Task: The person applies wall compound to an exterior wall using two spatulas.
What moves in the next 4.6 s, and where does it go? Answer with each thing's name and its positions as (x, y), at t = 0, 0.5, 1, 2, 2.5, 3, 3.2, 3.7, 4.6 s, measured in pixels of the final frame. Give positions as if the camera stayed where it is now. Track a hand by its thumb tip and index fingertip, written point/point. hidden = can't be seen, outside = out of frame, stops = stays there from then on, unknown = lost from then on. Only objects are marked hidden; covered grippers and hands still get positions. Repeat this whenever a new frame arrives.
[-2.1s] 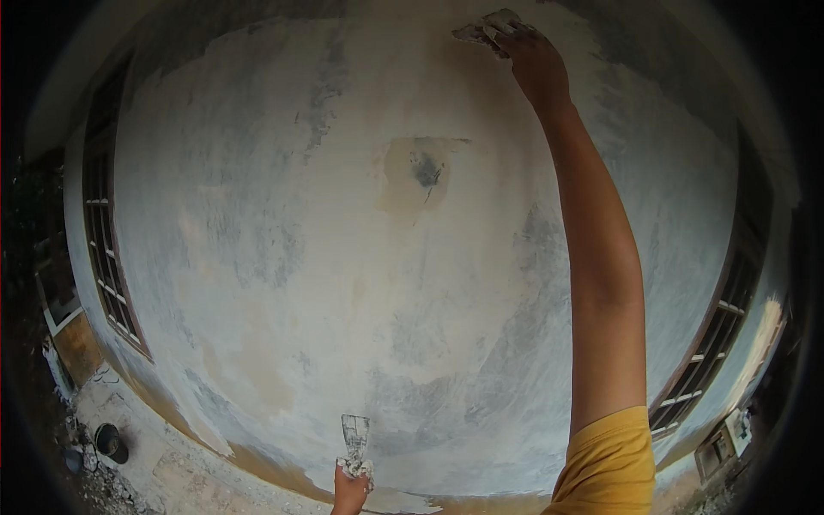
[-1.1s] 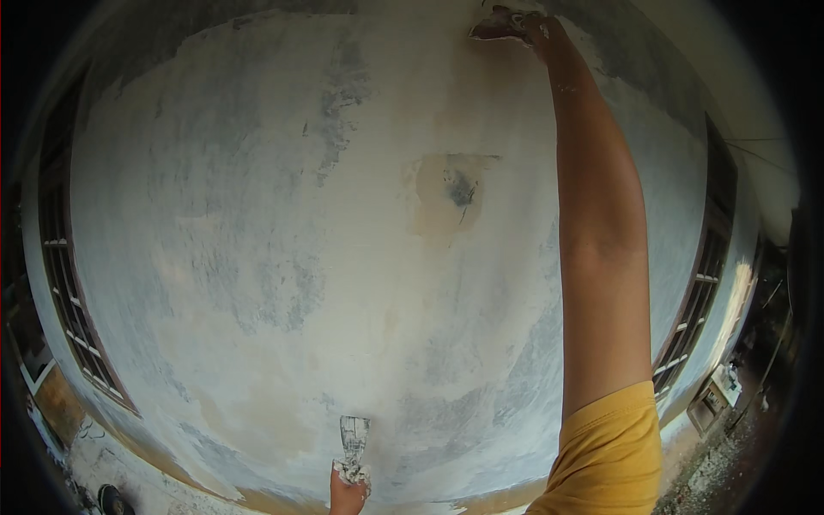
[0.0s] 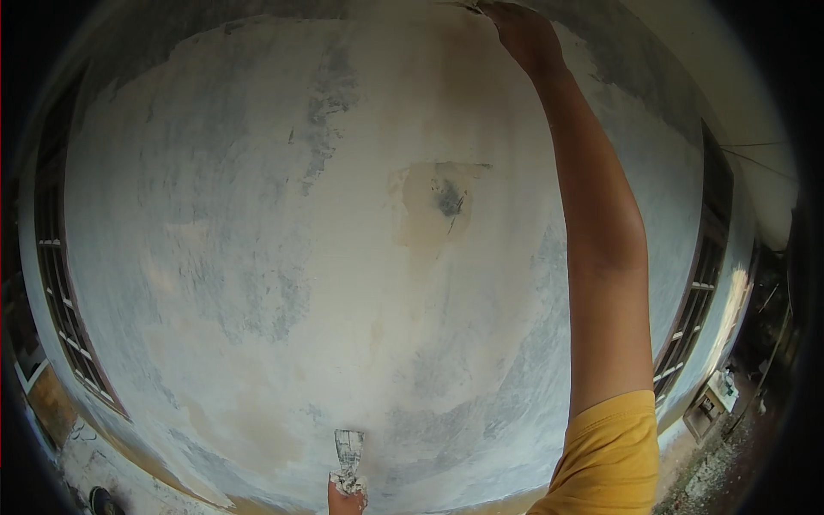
wide red plastic spreader: (470, 6) (472, 27) (462, 11) (509, 23) (485, 50) (489, 77) (468, 71) (456, 164) (428, 277)
narrow metal putty knife: (349, 458) (352, 458) (355, 458) (349, 461) (354, 456) (354, 461) (358, 463) (358, 467) (374, 471)
right hand: (503, 18)/(488, 1) (511, 48)/(486, 29) (504, 25)/(477, 10) (540, 34)/(517, 17) (523, 57)/(501, 43) (511, 71)/(498, 65) (497, 89)/(477, 74) (488, 196)/(468, 186) (451, 310)/(441, 306)

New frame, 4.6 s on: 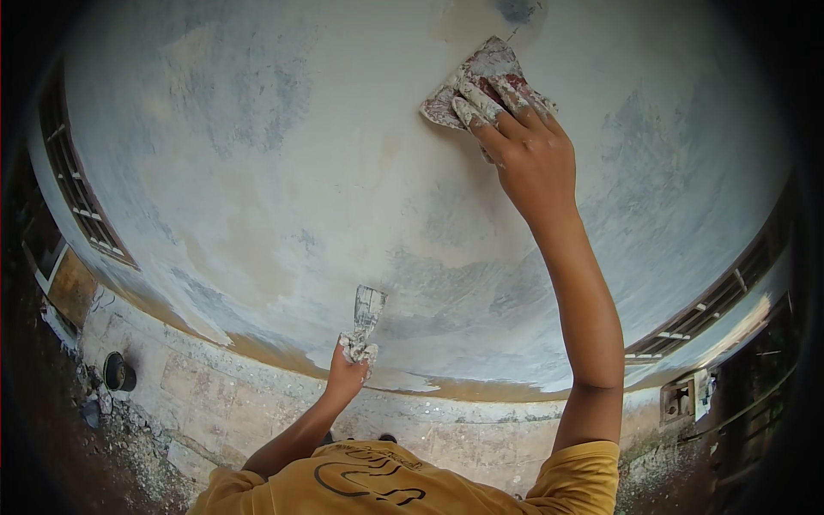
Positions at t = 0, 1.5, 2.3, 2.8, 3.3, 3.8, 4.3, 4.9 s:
wide red plastic spreader: (476, 88) (206, 318) (215, 307) (189, 362) (191, 358) (196, 326) (178, 318) (205, 300)
narrow metal putty knife: (364, 321) (205, 368) (166, 355) (169, 344) (176, 346) (199, 360) (181, 350) (170, 349)
left hand: (368, 357)/(363, 336) (212, 386)/(204, 369) (178, 376)/(178, 368) (189, 375)/(174, 361) (196, 372)/(180, 358) (209, 377)/(196, 365) (195, 369)/(194, 364) (184, 368)/(185, 363)
right hand: (498, 139)/(485, 128) (218, 328)/(206, 315) (224, 321)/(217, 316) (199, 353)/(192, 346) (199, 354)/(190, 346) (203, 323)/(195, 316) (199, 323)/(188, 320) (226, 317)/(215, 312)

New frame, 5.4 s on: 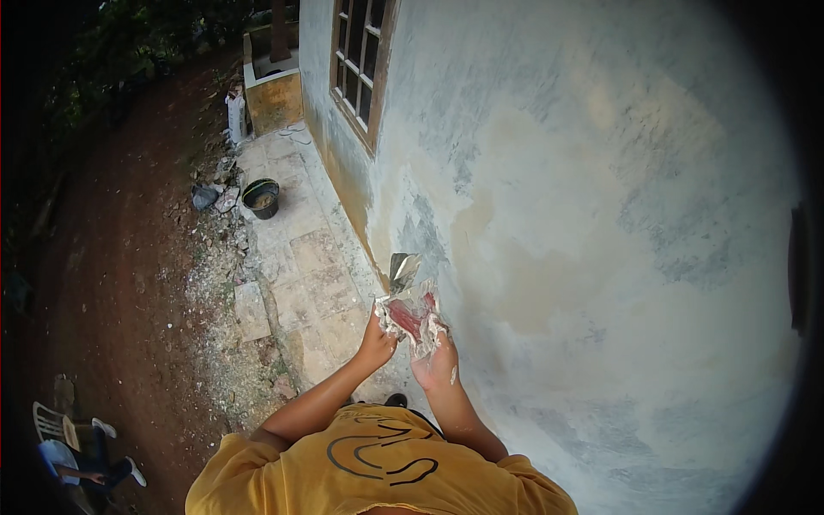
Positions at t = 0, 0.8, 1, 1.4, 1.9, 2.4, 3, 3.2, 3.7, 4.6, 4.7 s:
wide red plastic spreader: (413, 315) (425, 313) (452, 300) (471, 299) (475, 291) (406, 278) (407, 283) (417, 288) (455, 260) (467, 248) (468, 245)
narrow metal putty knife: (400, 278) (405, 324) (418, 328) (419, 307) (421, 292) (408, 253) (392, 272) (395, 281) (394, 279) (391, 238) (389, 233)
left hand: (396, 332)/(394, 300) (411, 337)/(411, 312) (413, 349)/(416, 326) (415, 332)/(417, 323) (420, 325)/(422, 318) (394, 295)/(398, 266) (380, 288)/(388, 268) (384, 296)/(394, 275) (379, 303)/(386, 287) (368, 264)/(381, 243) (366, 259)/(379, 238)
right hand: (433, 322)/(425, 303) (440, 325)/(430, 306) (466, 312)/(455, 297) (480, 319)/(480, 307) (479, 317)/(479, 309) (421, 289)/(419, 272) (414, 291)/(412, 279) (425, 298)/(424, 285) (459, 280)/(465, 266) (447, 259)/(451, 253) (447, 257)/(450, 250)

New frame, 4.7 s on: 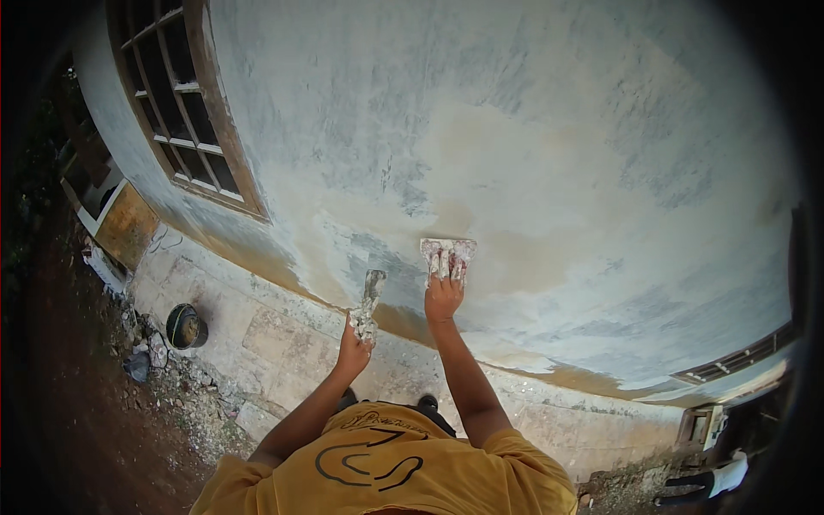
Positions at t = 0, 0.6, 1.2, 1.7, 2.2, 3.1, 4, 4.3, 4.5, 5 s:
wide red plastic spreader: (447, 254) (443, 255) (446, 252) (442, 266) (440, 271) (443, 259) (389, 322) (393, 330) (394, 329) (400, 319)
narrow metal putty knife: (369, 299) (360, 303) (364, 310) (369, 310) (373, 311) (387, 307) (369, 290) (376, 298) (377, 302) (379, 307)
right hand: (435, 278)/(435, 270) (432, 275)/(431, 267) (429, 278)/(428, 266) (426, 286)/(426, 274) (425, 288)/(425, 279) (427, 280)/(426, 269) (408, 330)/(401, 321) (406, 332)/(400, 323) (406, 333)/(398, 322) (416, 321)/(406, 313)

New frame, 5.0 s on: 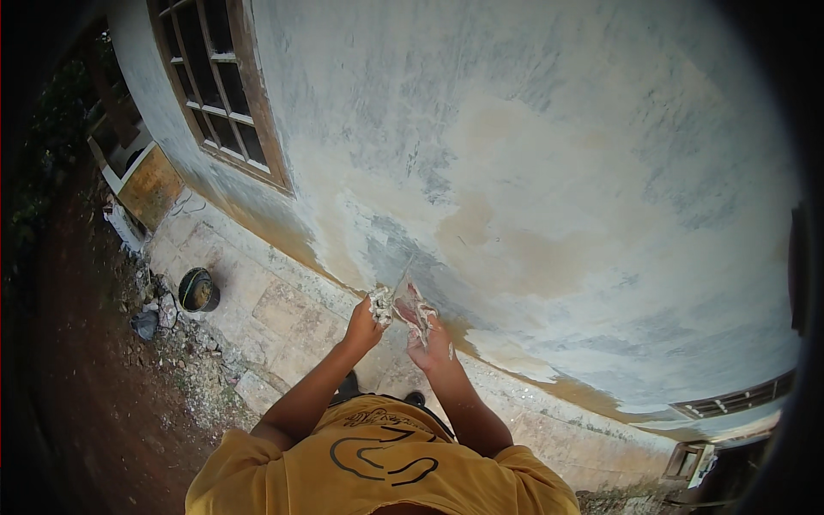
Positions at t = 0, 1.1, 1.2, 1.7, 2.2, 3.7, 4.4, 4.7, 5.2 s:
wide red plastic spreader: (411, 305) (447, 277) (427, 282) (456, 268) (462, 276) (464, 309) (467, 296) (432, 304) (460, 293)
narrow metal putty knife: (391, 291) (391, 296) (391, 298) (410, 300) (417, 300) (421, 316) (417, 320) (404, 334) (392, 295)
left hand: (387, 315)/(385, 294) (381, 319)/(386, 314) (384, 322)/(389, 319) (388, 320)/(395, 331) (395, 324)/(397, 332) (403, 340)/(406, 313) (407, 332)/(411, 334) (403, 328)/(409, 333) (388, 333)/(389, 315)
right hand: (426, 309)/(418, 300) (461, 301)/(455, 289) (446, 305)/(441, 294) (458, 293)/(467, 276) (464, 293)/(467, 279) (486, 323)/(484, 304) (477, 320)/(480, 306) (449, 328)/(447, 322) (466, 325)/(469, 310)

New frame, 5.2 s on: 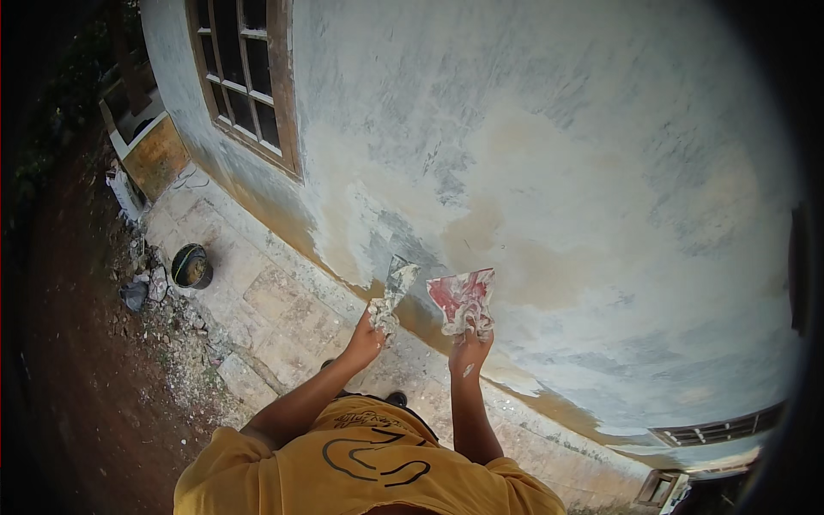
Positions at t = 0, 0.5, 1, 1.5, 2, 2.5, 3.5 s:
wide red plastic spreader: (462, 295) (421, 314) (431, 310) (463, 269) (447, 234) (426, 251) (456, 255)
narrow metal putty knife: (394, 290) (387, 313) (383, 308) (360, 301) (363, 302) (370, 307) (391, 307)
left hand: (386, 327)/(389, 309) (375, 330)/(377, 310) (357, 325)/(365, 310) (348, 331)/(348, 311) (349, 330)/(348, 311) (354, 334)/(355, 316) (375, 333)/(374, 316)
right hand: (465, 327)/(469, 312) (446, 321)/(435, 305) (455, 316)/(441, 300) (454, 299)/(456, 287) (431, 254)/(433, 247) (419, 277)/(419, 268) (447, 278)/(447, 273)

